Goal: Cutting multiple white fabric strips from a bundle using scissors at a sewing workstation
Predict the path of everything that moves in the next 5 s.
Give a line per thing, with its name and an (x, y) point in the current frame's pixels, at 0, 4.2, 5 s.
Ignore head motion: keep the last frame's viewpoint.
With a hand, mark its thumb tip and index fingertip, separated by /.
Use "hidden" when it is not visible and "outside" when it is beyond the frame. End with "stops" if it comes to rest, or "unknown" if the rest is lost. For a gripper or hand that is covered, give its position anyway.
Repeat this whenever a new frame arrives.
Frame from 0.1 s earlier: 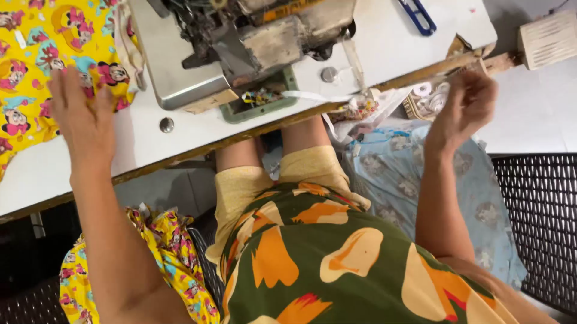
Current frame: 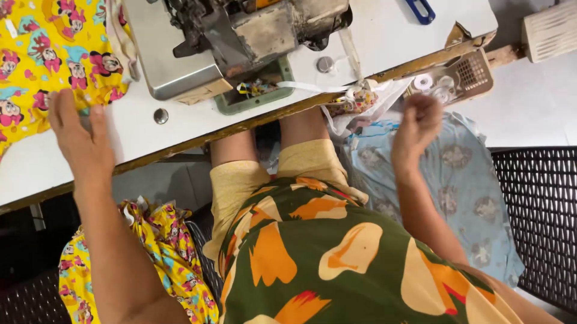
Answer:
dark blue thread snips: (419, 9) hidden outside
yellow cartoon-print fabric pile: (50, 59) (50, 59) outside
left hand: (96, 107)/(68, 91) outside (1, 146)/(6, 140)
right hand: (408, 105)/(408, 102) outside outside

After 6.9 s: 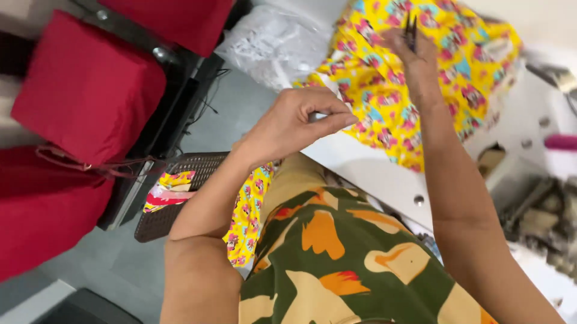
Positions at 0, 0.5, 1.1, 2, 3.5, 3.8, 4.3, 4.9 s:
dark blue thread snips: (410, 33) (421, 215) (391, 232) (413, 226) (384, 219) (389, 227) (409, 241) (428, 241)
long white fabric strip: (332, 88) (367, 181) (352, 203) (392, 220) (367, 206) (374, 224) (373, 215) (376, 212)
yellow cartoon-print fabric pile: (415, 72) (415, 72) (387, 121) (387, 130) stops
left hand: (353, 120)/(350, 125) (329, 143)/(323, 144) (333, 109)/(338, 91) (393, 214)/(394, 213) (357, 214)/(352, 213) (366, 226)/(364, 225) (343, 196)/(342, 198) (338, 192)/(335, 193)
right hand: (391, 42)/(383, 44) (407, 221)/(407, 228) (380, 228)/(375, 225) (397, 227)/(397, 225) (370, 224)/(378, 206) (372, 230)/(374, 220) (393, 244)/(397, 238) (412, 235)/(418, 231)

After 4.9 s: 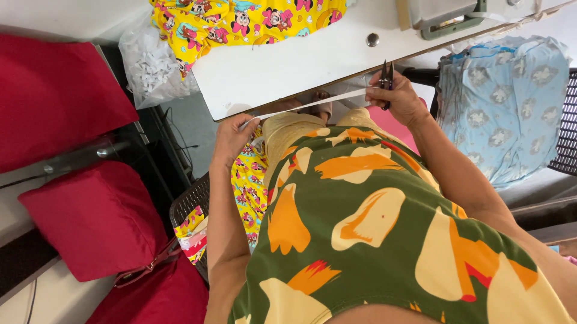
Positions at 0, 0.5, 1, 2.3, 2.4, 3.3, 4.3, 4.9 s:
dark blue thread snips: (386, 82) (379, 81) (378, 76) (359, 110) (363, 107) (380, 74) (371, 79) (371, 78)
long white fabric strip: (312, 104) (305, 104) (297, 108) (298, 118) (299, 118) (293, 102) (280, 105) (278, 103)
left hand: (260, 121)/(260, 124) (259, 125)/(259, 127) (244, 133)/(238, 135) (248, 119)/(247, 119) (242, 119)/(241, 120) (231, 129)/(226, 130) (208, 130)/(207, 130) (203, 126)/(205, 130)
right hand: (365, 92)/(369, 82) (363, 92)/(362, 80) (359, 81)/(364, 78) (350, 124)/(349, 123) (354, 121)/(354, 119) (358, 86)/(364, 81) (351, 84)/(358, 83) (352, 81)/(358, 79)

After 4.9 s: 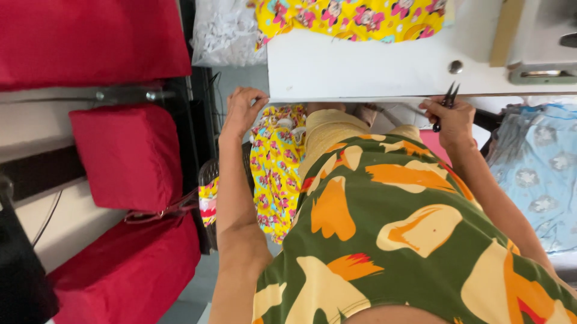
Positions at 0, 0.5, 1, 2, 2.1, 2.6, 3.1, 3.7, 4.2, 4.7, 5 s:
dark blue thread snips: (446, 103) (415, 93) (376, 79) (396, 74) (407, 87) (463, 109) (457, 101) (451, 103) (447, 104) (412, 94) (385, 87)
long white fabric strip: (344, 100) outside (359, 35) (367, 78) (376, 90) (384, 111) (366, 105) (353, 101) (348, 103) (350, 12) (362, 38)
left hand: (266, 101)/(266, 104) (329, 30)/(333, 28) (353, 46)/(353, 41) (369, 73)/(364, 66) (381, 85)/(377, 79) (331, 120)/(325, 117) (298, 117)/(291, 112) (278, 108)/(274, 105) (268, 105)/(269, 108) (319, 50)/(322, 54) (356, 51)/(359, 47)
right hand: (425, 101)/(431, 101) outside (370, 62)/(364, 73) (370, 85)/(379, 73) (377, 95)/(386, 84) (442, 110)/(450, 109) (437, 101)/(444, 102) (433, 102)/(440, 101) (428, 104)/(436, 104) unknown

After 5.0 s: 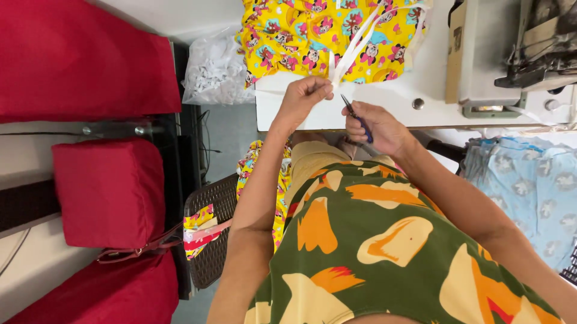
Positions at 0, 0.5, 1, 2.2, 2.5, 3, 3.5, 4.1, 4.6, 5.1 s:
dark blue thread snips: (356, 117) (352, 107) (360, 104) (419, 131) (414, 131) (414, 132) (384, 123) (339, 108) stops
long white fabric strip: (335, 79) (334, 88) (337, 110) (333, 134) (328, 135) (329, 135) (326, 58) (327, 90) (321, 96) (322, 104)
left hand: (331, 89)/(334, 86) (336, 95)/(337, 92) (340, 111)/(338, 101) (264, 139)/(260, 137) (257, 139)/(257, 137) (258, 138)/(257, 140) (307, 88)/(309, 94) (325, 98)/(327, 98) (319, 98)/(322, 100) (323, 105)/(326, 104)
right hand: (352, 105)/(345, 112) (342, 90)/(340, 102) (340, 116)/(346, 108) (400, 132)/(407, 132) (394, 133)/(404, 135) (395, 133)/(402, 136) unknown

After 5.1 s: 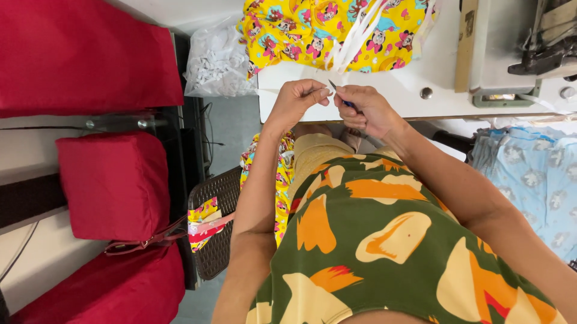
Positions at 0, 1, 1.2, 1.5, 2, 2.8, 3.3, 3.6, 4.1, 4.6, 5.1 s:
dark blue thread snips: (343, 97) (420, 121) (423, 120) (424, 120) (419, 121) (407, 54) (355, 100) (351, 98) (363, 92) (404, 130) (423, 120)
long white fabric strip: (326, 92) (337, 128) (339, 124) (337, 124) (334, 124) (333, 61) (333, 74) (330, 75) (343, 100) (366, 137) (344, 126)
left hand: (328, 92)/(331, 92) (275, 138)/(271, 135) (277, 134)/(271, 132) (271, 135)/(265, 132) (262, 128)/(260, 132) (326, 67)/(328, 63) (334, 83)/(331, 72) (333, 84)/(325, 73) (344, 98)/(335, 85) (355, 145)/(353, 138) (285, 135)/(279, 134)
right hand: (337, 91)/(338, 103) (405, 125)/(409, 124) (406, 123)/(411, 123) (408, 122)/(412, 123) (403, 125)/(407, 126) (404, 46)/(400, 38) (348, 88)/(343, 94) (345, 85)/(339, 94) (341, 106)/(348, 96) (386, 137)/(390, 133) (408, 124)/(413, 124)

